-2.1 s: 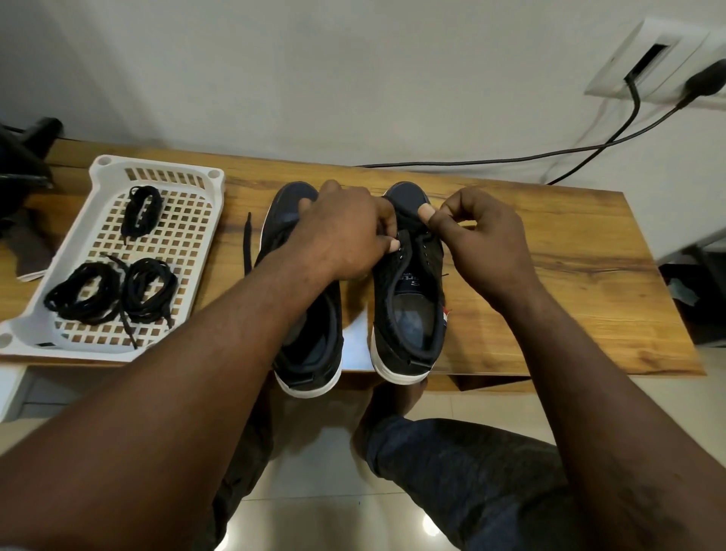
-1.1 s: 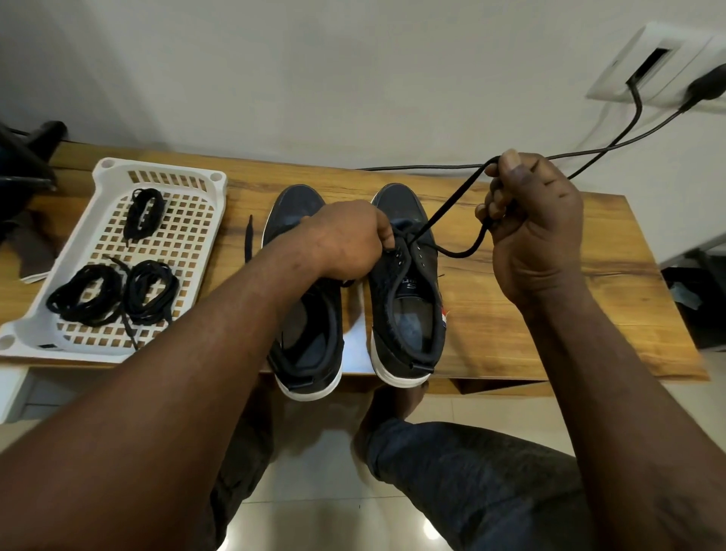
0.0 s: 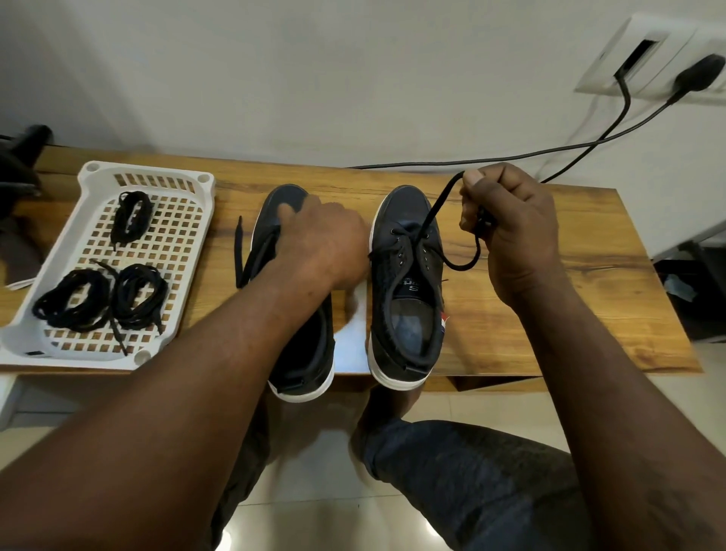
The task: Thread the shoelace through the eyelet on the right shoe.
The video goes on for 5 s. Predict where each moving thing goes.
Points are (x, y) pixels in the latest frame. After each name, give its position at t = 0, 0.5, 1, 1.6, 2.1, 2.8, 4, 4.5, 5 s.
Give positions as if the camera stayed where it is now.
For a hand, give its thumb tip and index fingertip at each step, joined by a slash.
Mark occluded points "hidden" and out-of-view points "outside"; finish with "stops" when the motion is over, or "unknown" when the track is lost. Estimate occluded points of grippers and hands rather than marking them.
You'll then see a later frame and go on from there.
black shoelace: (431, 216) (427, 218) (418, 222) (414, 231) (407, 228) (400, 233) (396, 226) (403, 229) (413, 222)
left hand: (362, 247)/(356, 248) (371, 242)/(358, 234) (382, 240)/(382, 238) (358, 234)/(349, 243) (384, 234)/(382, 235) (368, 239)/(375, 218) (378, 239)/(375, 234) (367, 229)/(370, 219) (368, 239)/(368, 231)
right hand: (466, 178)/(468, 198) (455, 182)/(452, 206) (454, 191)/(446, 208) (442, 213)/(435, 227) (428, 201)/(428, 218) (418, 243)/(433, 237) (411, 245)/(411, 213) (407, 269)/(413, 225) (428, 247)/(446, 236)

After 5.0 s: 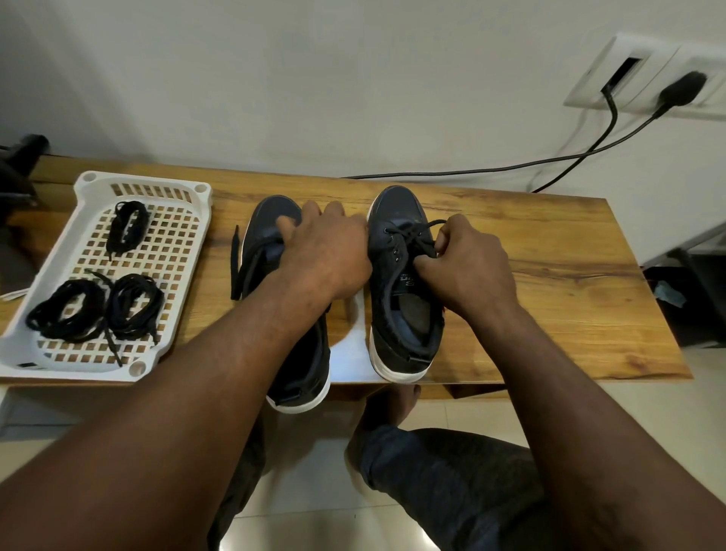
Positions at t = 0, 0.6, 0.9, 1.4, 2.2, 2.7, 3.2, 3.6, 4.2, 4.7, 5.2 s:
black shoelace: (408, 232) (406, 233) (411, 235) (407, 236) (390, 241) (382, 224) (423, 215) (442, 210) (445, 232) (444, 191) (425, 256)
left hand: (364, 249)/(364, 240) (364, 256)/(361, 237) (396, 245)/(390, 237) (388, 239)/(386, 237) (375, 241)/(360, 248) (395, 172)/(396, 162) (372, 143)/(341, 157) (406, 171)/(423, 194) (433, 210)/(431, 229) (388, 206)/(397, 217) (421, 219)/(438, 183)
right hand: (423, 257)/(441, 246) (426, 254)/(437, 251) (426, 254)/(437, 251) (413, 255)/(429, 244) (410, 279)/(421, 252) (408, 235)/(415, 224) (459, 183)/(462, 192) (493, 182)/(490, 191) (460, 220)/(479, 219) (510, 165)/(499, 187) (438, 201)/(426, 218)

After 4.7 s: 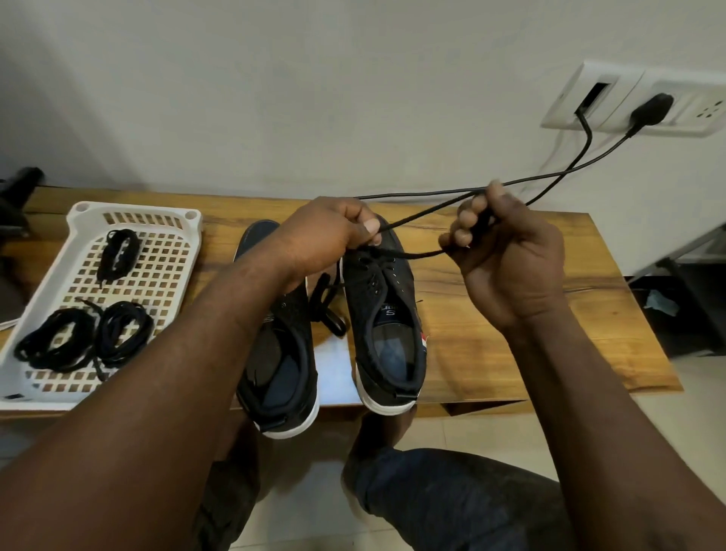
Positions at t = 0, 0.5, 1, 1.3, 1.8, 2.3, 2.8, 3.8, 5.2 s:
black shoelace: (422, 215) (407, 278) (383, 228) (395, 273) (390, 247) (386, 256) (385, 267) (399, 272) (417, 282)
left hand: (370, 230)/(379, 240) (401, 242)/(417, 207) (327, 233)/(341, 205) (402, 228)/(409, 235) (381, 252)/(393, 224) (395, 240)/(394, 243) (380, 253)/(381, 260) (384, 265)/(390, 264) (385, 269)/(387, 264)
right hand: (483, 190)/(473, 211) (417, 225)/(406, 241) (434, 223)/(422, 227) (419, 231)/(415, 230) (419, 244)/(404, 231) (415, 241)/(412, 234) (393, 282)/(398, 279) (420, 286)/(400, 283) (440, 283)/(438, 292)

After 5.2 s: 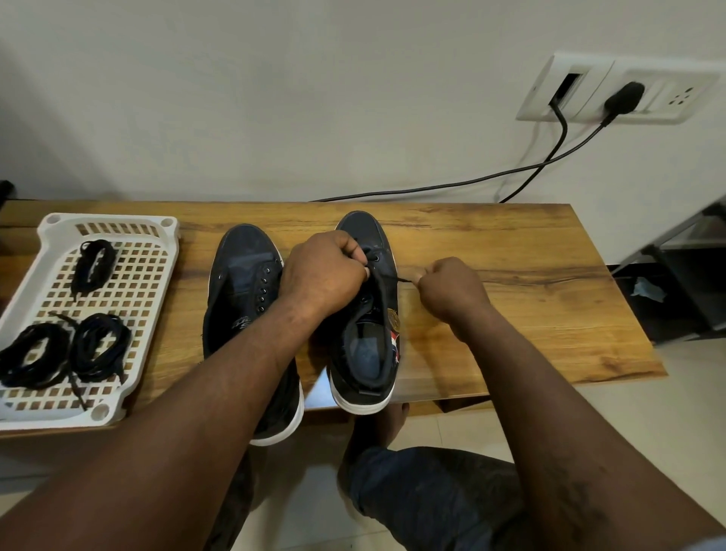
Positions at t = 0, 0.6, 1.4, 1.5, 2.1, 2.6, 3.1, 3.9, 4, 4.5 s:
black shoelace: (399, 279) (374, 256) (362, 245) (364, 243) (365, 230) (360, 231) (364, 236) (367, 247) (366, 245) (367, 251)
left hand: (365, 268)/(366, 262) (359, 262)/(369, 249) (353, 223)/(352, 214) (356, 217)/(356, 198) (345, 195)/(345, 164) (352, 193)/(347, 150) (353, 209)/(349, 161) (356, 236)/(364, 198) (353, 232)/(360, 192) (353, 240)/(361, 229)
right hand: (423, 280)/(422, 289) (402, 277)/(402, 272) (416, 293)/(414, 282) (396, 273)/(392, 265) (413, 290)/(413, 279) (380, 269)/(377, 270) (384, 276)/(382, 269) (389, 271)/(388, 271) (386, 273)/(385, 267) (415, 288)/(423, 287)

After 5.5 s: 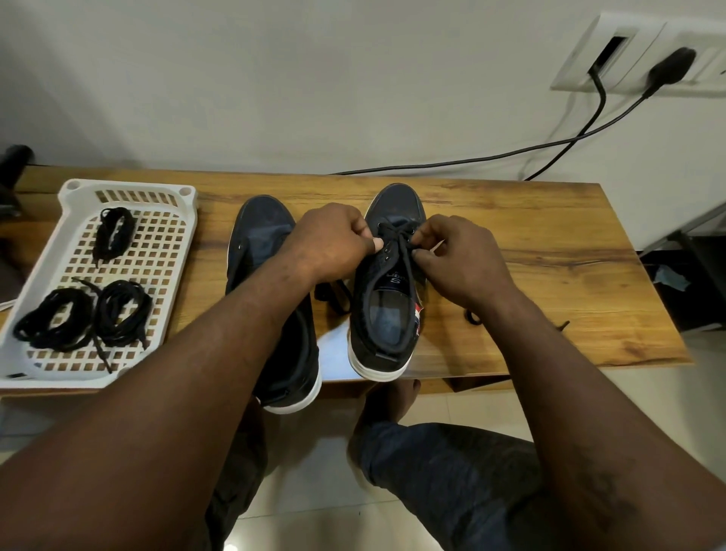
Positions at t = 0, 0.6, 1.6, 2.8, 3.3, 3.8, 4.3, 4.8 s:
black shoelace: (394, 234) (393, 234) (410, 228) (458, 245) (455, 223) (427, 177) (398, 167) (408, 195)
left hand: (381, 239)/(370, 244) (370, 227)/(359, 235) (376, 205)/(368, 213) (417, 155)/(430, 178) (419, 161)/(433, 180) (418, 184)/(421, 191) (387, 204)/(365, 191) (392, 268)/(379, 257)
right hand: (416, 251)/(415, 245) (424, 249)/(430, 252) (431, 203)/(425, 198) (450, 176)/(451, 163) (444, 180)/(444, 170) (445, 179)/(444, 169) (464, 165)/(468, 152) (453, 170)/(465, 172)

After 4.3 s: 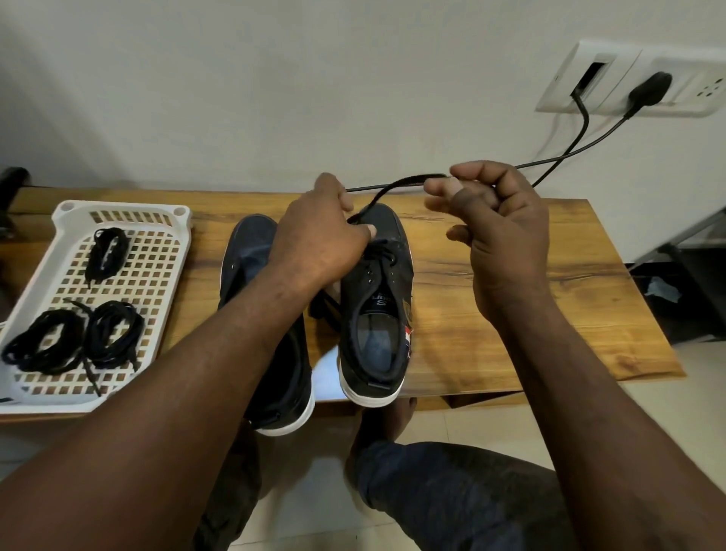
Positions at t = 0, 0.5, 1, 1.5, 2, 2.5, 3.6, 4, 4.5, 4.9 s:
black shoelace: (388, 189) (398, 216) (367, 233) (358, 232) (358, 232) (358, 231) (353, 229) (334, 253) (370, 241) (375, 244)
left hand: (378, 224)/(357, 211) (384, 287)/(371, 275) (354, 261)/(356, 274) (348, 266)/(350, 265) (350, 267)/(353, 268) (352, 263)/(353, 265) (359, 262)/(360, 269) (294, 267)/(298, 262) (359, 260)/(359, 264) (355, 266)/(352, 267)
right hand: (452, 187)/(456, 174) (442, 192)/(453, 194) (403, 228)/(397, 211) (381, 259)/(389, 249) (374, 265)/(388, 260) (374, 264)/(388, 261) (380, 265)/(377, 252) (379, 277)/(404, 258) (391, 267)/(406, 269) (403, 263)/(417, 267)

